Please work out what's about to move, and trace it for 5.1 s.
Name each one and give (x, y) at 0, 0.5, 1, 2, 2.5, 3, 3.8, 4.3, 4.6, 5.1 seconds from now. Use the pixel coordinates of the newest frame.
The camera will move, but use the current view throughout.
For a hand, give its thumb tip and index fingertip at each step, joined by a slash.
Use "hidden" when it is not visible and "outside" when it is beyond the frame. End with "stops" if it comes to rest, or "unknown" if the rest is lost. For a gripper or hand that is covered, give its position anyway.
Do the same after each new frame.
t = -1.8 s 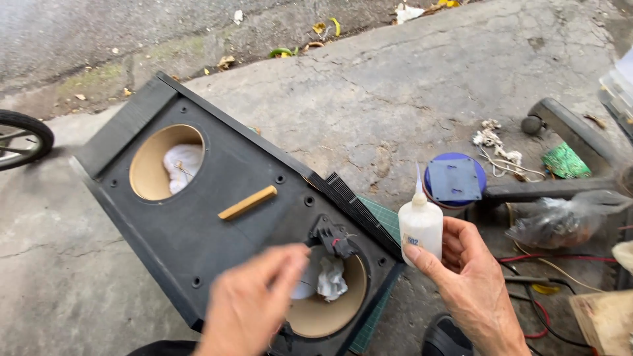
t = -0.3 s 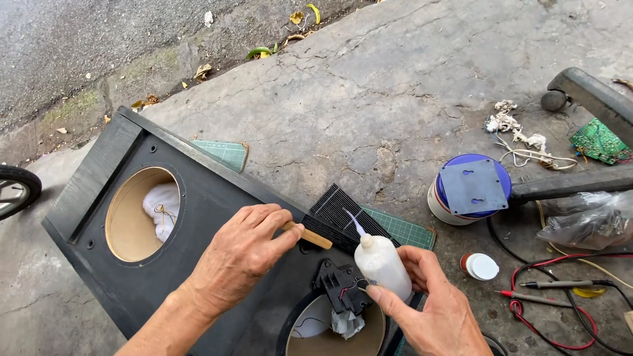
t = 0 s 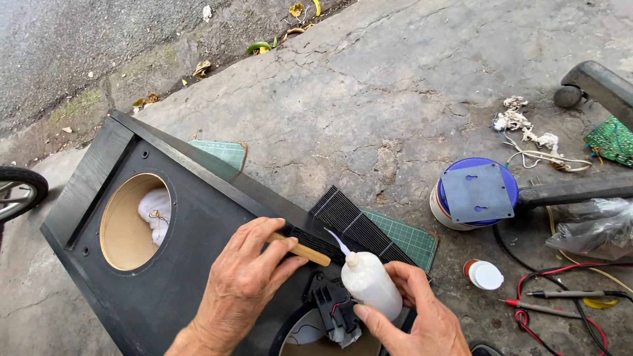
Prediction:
white glue bottle with thin nozzle: (371, 285) (374, 284) (377, 284) (366, 303) (361, 297) (362, 295) (360, 293) stops
small wooden strip: (298, 249) (296, 248) (258, 263) (203, 256) stops
left hand: (304, 256)/(290, 245) (307, 263)/(271, 218) (237, 279)/(237, 262) (269, 262)/(258, 215) (272, 257)/(258, 214) (270, 256)/(257, 216) (269, 260)/(257, 214) stops
right hand: (364, 312)/(384, 270) (364, 308)/(384, 272) (370, 310)/(389, 273) (355, 328)/(370, 281) (348, 322)/(363, 276) (350, 319)/(364, 277) (346, 318)/(365, 274) (347, 318)/(365, 270) stops

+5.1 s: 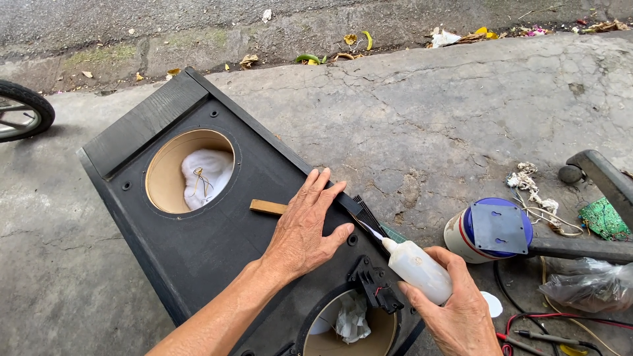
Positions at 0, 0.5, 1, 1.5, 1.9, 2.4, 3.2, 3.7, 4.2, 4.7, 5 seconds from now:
white glue bottle with thin nozzle: (419, 271) (420, 271) (422, 274) (429, 272) (425, 271) (419, 269) (434, 267) (467, 260) (475, 259) stops
left hand: (348, 227)/(344, 184) (348, 227)/(345, 184) (347, 224)/(345, 183) (355, 215)/(347, 182) (353, 216)/(346, 182) (351, 216)/(345, 182) (353, 227)/(345, 180) (368, 228)/(357, 213) (365, 213)/(382, 205) (364, 214)/(389, 198) (370, 229)/(384, 203)
right hand: (406, 289)/(422, 255) (404, 288)/(425, 254) (405, 290)/(426, 258) (419, 282)/(432, 256) (412, 285)/(430, 255) (407, 284)/(426, 251) (422, 280)/(442, 249) (455, 270)/(474, 244) (463, 270)/(481, 245) stops

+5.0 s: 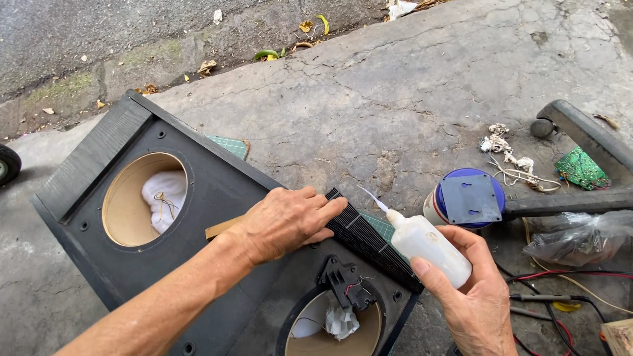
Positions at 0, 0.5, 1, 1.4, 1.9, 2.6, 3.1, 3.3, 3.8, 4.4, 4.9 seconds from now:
white glue bottle with thin nozzle: (430, 251) (430, 253) (418, 255) (426, 251) (424, 257) (378, 269) (372, 270) stops
left hand: (329, 233)/(336, 206) (318, 220)/(342, 205) (325, 228)/(320, 221) (325, 223)/(315, 222) (309, 231)/(323, 204) (291, 257)/(293, 227) stops
right hand: (418, 264)/(436, 232) (418, 266)/(436, 236) (406, 267)/(420, 234) (416, 263)/(430, 234) (411, 270)/(428, 239) (366, 283)/(380, 245) (362, 288)/(375, 247) stops

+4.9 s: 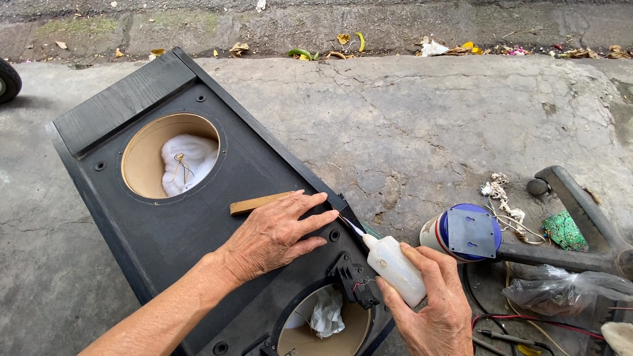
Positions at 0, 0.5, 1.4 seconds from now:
white glue bottle with thin nozzle: (397, 270) (398, 268) outside
left hand: (324, 241)/(335, 214) (325, 241)/(336, 214) (329, 244)/(349, 206)
right hand: (384, 283)/(405, 247) (385, 283)/(406, 244) outside

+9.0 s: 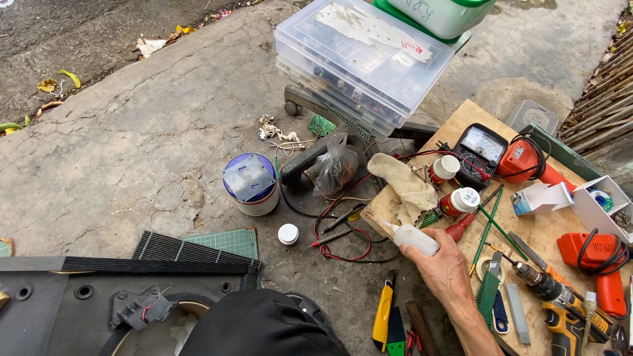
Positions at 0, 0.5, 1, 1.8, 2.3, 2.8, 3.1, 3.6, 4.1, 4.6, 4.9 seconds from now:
white glue bottle with thin nozzle: (415, 240) (415, 243) (419, 253) (163, 261) (154, 264) (151, 264) (148, 264) (160, 267) (149, 266) stops
right hand: (406, 248)/(421, 233) (405, 250)/(418, 238) (415, 259)/(425, 249) (156, 282)/(157, 244) (152, 285)/(146, 243) (150, 285)/(143, 243) (148, 285)/(140, 244) (159, 289)/(151, 246) (149, 287)/(141, 246) stops

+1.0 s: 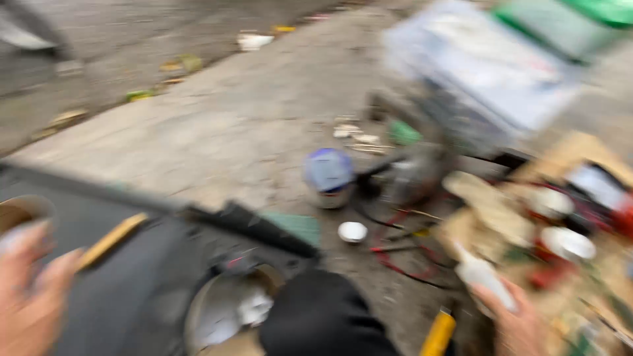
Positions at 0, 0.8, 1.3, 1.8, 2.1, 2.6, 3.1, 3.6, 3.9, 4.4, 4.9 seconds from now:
white glue bottle with thin nozzle: (485, 281) (243, 230) (236, 231) (234, 230) (231, 230) (238, 235) (232, 232) (232, 234) stops
left hand: (80, 257)/(49, 226) (138, 229)/(137, 225) (135, 228)/(131, 224) (133, 228)/(131, 223) (135, 228)/(131, 223) stops
right hand: (480, 286)/(491, 279) (235, 248)/(239, 215) (231, 249)/(232, 211) (229, 249)/(230, 211) (228, 248)/(227, 211) (235, 254)/(235, 216) (228, 251)/(228, 214) stops

